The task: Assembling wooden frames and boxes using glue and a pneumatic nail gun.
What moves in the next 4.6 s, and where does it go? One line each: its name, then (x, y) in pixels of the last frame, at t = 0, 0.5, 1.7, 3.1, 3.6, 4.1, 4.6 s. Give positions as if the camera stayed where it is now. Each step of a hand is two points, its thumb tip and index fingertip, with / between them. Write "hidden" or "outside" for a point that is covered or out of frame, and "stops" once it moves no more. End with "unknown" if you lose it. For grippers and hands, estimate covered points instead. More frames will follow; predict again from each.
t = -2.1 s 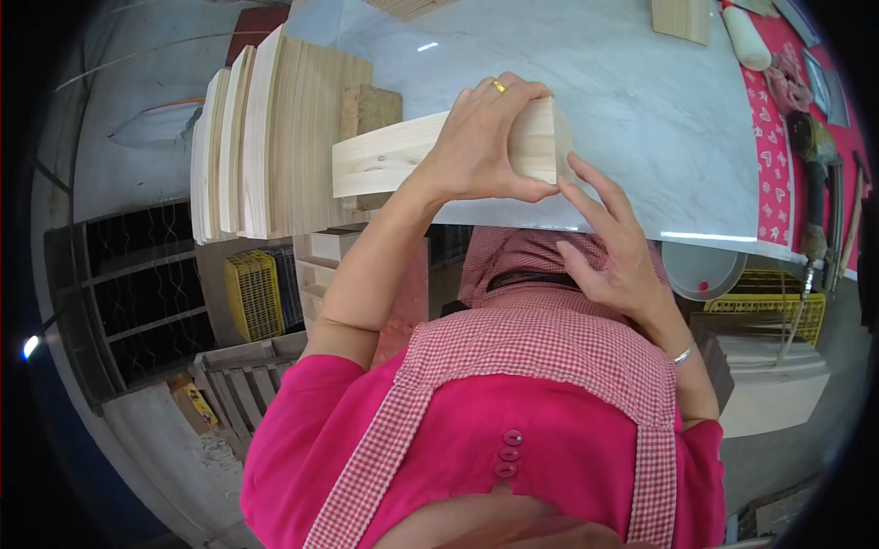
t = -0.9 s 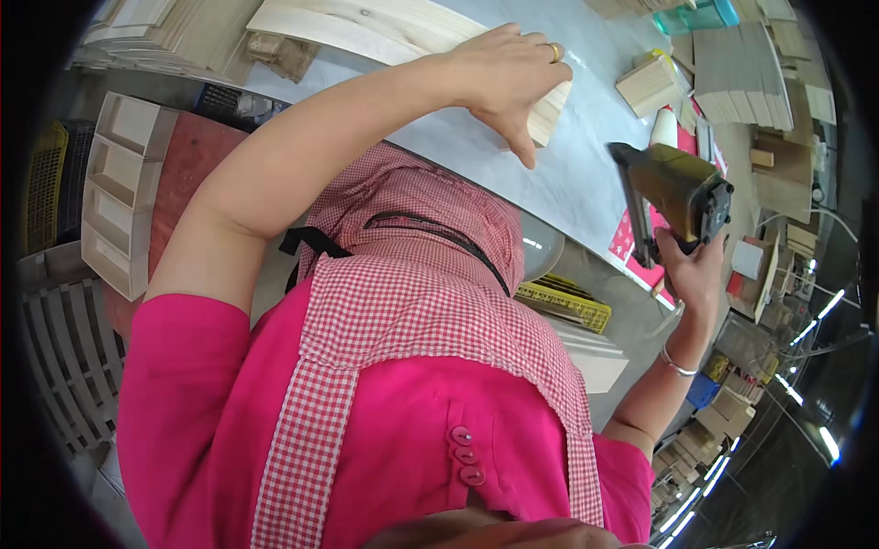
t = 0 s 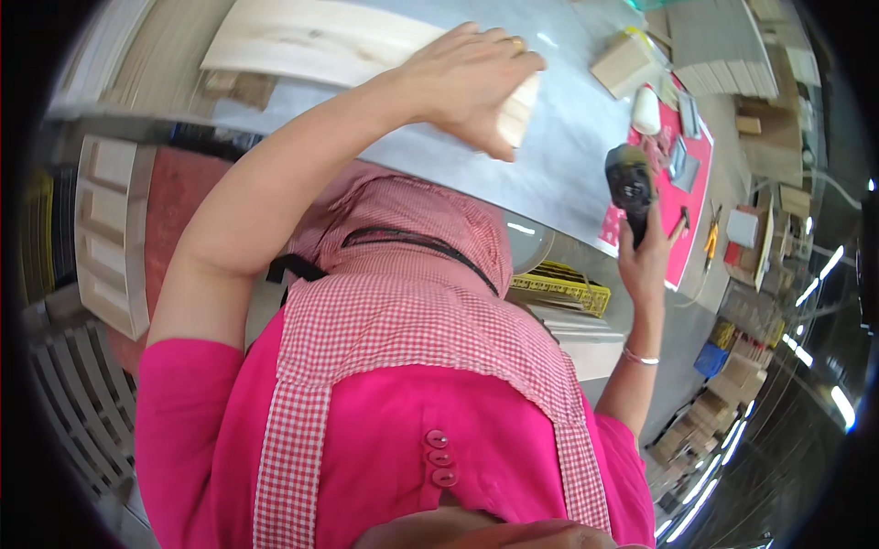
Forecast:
long wooden board: (371, 52) (378, 63) (392, 58) (387, 58) (387, 60) (389, 61) (373, 55)
pneumatic nail gun: (632, 189) (639, 204) (654, 217) (654, 217) (654, 217) (654, 217) (638, 208)
left hand: (493, 142)/(527, 75) (471, 140)/(513, 71) (459, 138)/(502, 69) (468, 138)/(507, 69) (467, 137)/(508, 68) (473, 138)/(513, 69) (480, 134)/(518, 63)
right hand: (621, 220)/(642, 194) (633, 218)/(657, 210) (481, 153)/(534, 100) (465, 148)/(505, 107) (463, 152)/(504, 116) (463, 175)/(500, 137) (619, 217)/(645, 210)

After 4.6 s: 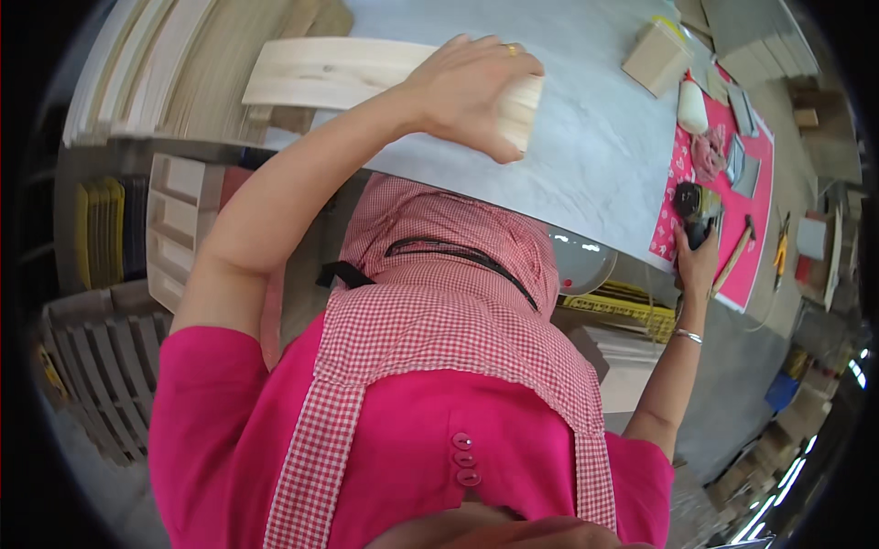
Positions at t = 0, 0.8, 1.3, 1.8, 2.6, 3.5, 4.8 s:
long wooden board: (391, 78) (403, 74) (407, 80) (409, 78) (401, 85) (394, 85) (448, 117)
pneumatic nail gun: (696, 217) (653, 163) (636, 151) (634, 144) (648, 142) (635, 75) (710, 222)
left hand: (504, 142)/(533, 67) (521, 151)/(540, 78) (528, 151)/(541, 84) (531, 149)/(541, 89) (528, 151)/(536, 83) (527, 160)/(527, 88) (400, 109)/(405, 107)
right hand: (679, 229)/(706, 220) (656, 212)/(661, 166) (636, 201)/(648, 164) (635, 198)/(650, 158) (662, 193)/(664, 148) (651, 126)/(650, 88) (628, 53)/(682, 82)

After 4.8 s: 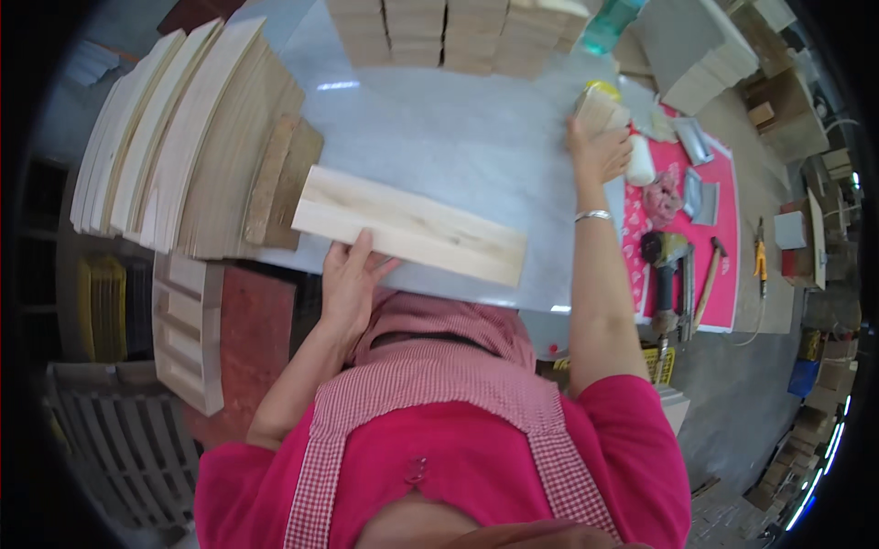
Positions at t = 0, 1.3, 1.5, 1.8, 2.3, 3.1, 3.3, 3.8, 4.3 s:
long wooden board: (409, 224) (407, 217) (404, 214) (415, 199) (416, 185) (444, 200) (437, 205) (428, 208) (442, 192)
small wooden end panel: hidden hidden hidden hidden (310, 187) (326, 272) (319, 272) (312, 270) (334, 209)
small wooden end panel: (599, 115) (571, 266) (564, 267) (556, 267) (561, 273) stops
left hand: (367, 222)/(373, 217) (505, 285)/(520, 223) (503, 286)/(519, 224) (514, 271)/(535, 214) (457, 249)/(465, 214) (461, 187)/(465, 182) (456, 194)/(468, 189) (458, 189)/(468, 185) (468, 236)/(489, 214)
right hand: (571, 120)/(627, 133) (539, 293)/(587, 235) (530, 294)/(575, 232) (529, 293)/(568, 232) (532, 300)/(573, 236) (531, 299)/(575, 236) unknown

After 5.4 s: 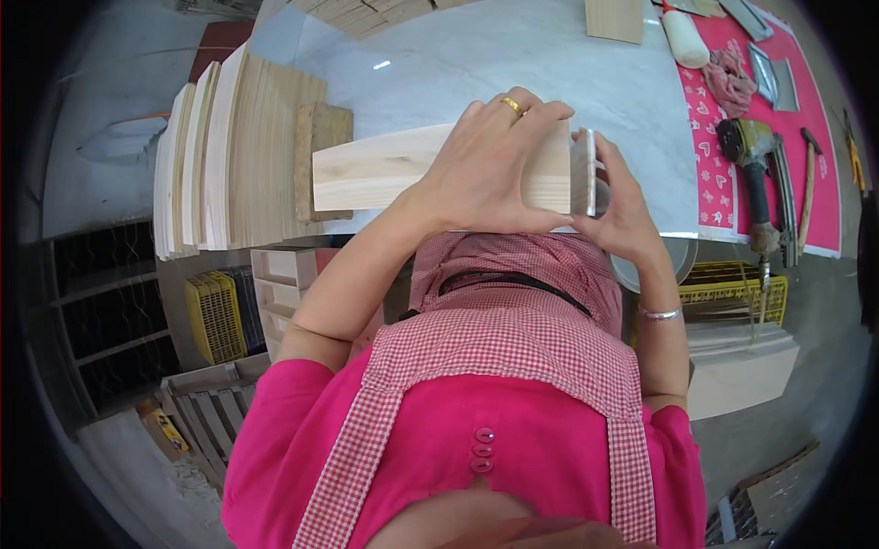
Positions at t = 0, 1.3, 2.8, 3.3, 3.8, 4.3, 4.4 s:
small wooden end panel: (585, 173) (569, 172) (561, 163) stops
right hand: (566, 214)/(587, 131) (550, 207)/(565, 129) (555, 215)/(564, 191) (552, 201)/(576, 140) (553, 208)/(569, 144) (554, 220)/(570, 187) (554, 217)/(569, 191)

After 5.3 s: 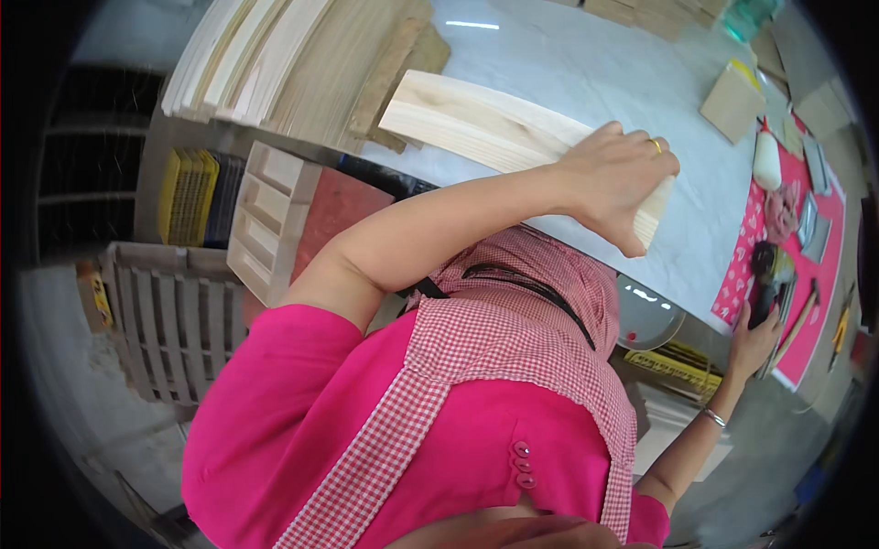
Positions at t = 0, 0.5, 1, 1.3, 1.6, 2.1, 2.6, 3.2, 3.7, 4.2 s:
long wooden board: (533, 137) (528, 128) (532, 132) (532, 133) (534, 133) (525, 138) (528, 139) (531, 143) (532, 149) (535, 156)
small wooden end panel: (627, 224) (616, 233) (621, 240) (620, 243) hidden hidden hidden (627, 238) hidden hidden
pneumatic nail gun: (769, 281) (795, 292) (748, 286) (747, 276) (744, 272) (763, 209) (765, 206) (798, 264) (760, 293) (766, 303)
left hand: (631, 242)/(665, 174) (642, 244)/(665, 174) (640, 242)/(669, 174) (640, 243)/(669, 175) (641, 242)/(668, 174) (645, 249)/(652, 171) (646, 248)/(655, 174) (589, 293)/(615, 266) (542, 196)/(568, 168) (538, 231)/(560, 189)
right hand: (755, 307)/(778, 304) (779, 297)/(789, 302) (728, 331)/(755, 282) (726, 320)/(752, 276) (721, 315)/(744, 275) (745, 249)/(762, 214) (746, 245)/(761, 209) (776, 291)/(792, 270) (750, 310)/(775, 294) (739, 130)/(768, 133)

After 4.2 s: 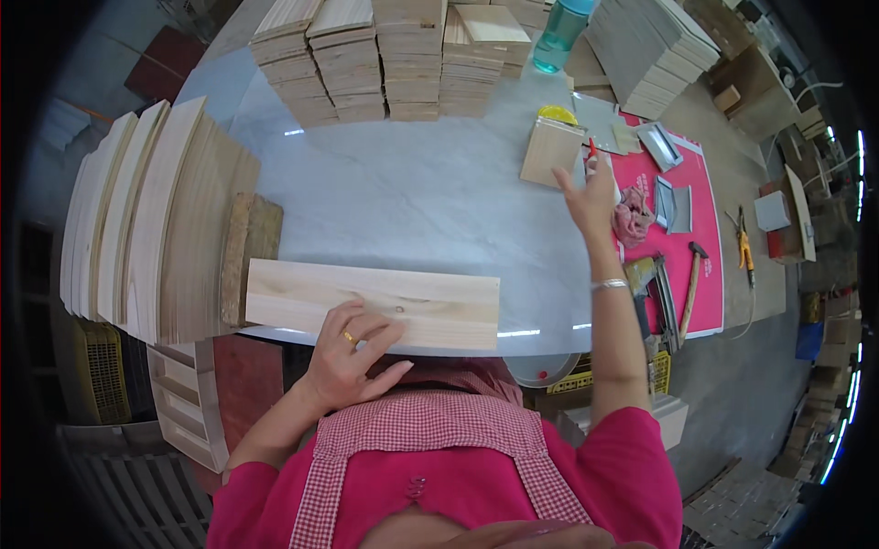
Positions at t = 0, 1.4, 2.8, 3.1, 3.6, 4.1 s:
long wooden board: (374, 303) (392, 308) stops
small jar of wood putty: hidden (546, 132) (514, 196) stops
yellow jar lid: (556, 115) (547, 119) (511, 221) stops
small yellow-handled putty knife: hidden hidden hidden (544, 177) (527, 189) (522, 196)
left hand: (401, 362)/(402, 329) (518, 181)/(505, 140) (506, 229)/(514, 177) (503, 230)/(514, 177) stops
right hand: (563, 166)/(594, 152) (535, 134)/(554, 105) (585, 168)/(591, 191) (544, 188)/(543, 182) (522, 191)/(520, 189) (519, 198)/(515, 193)

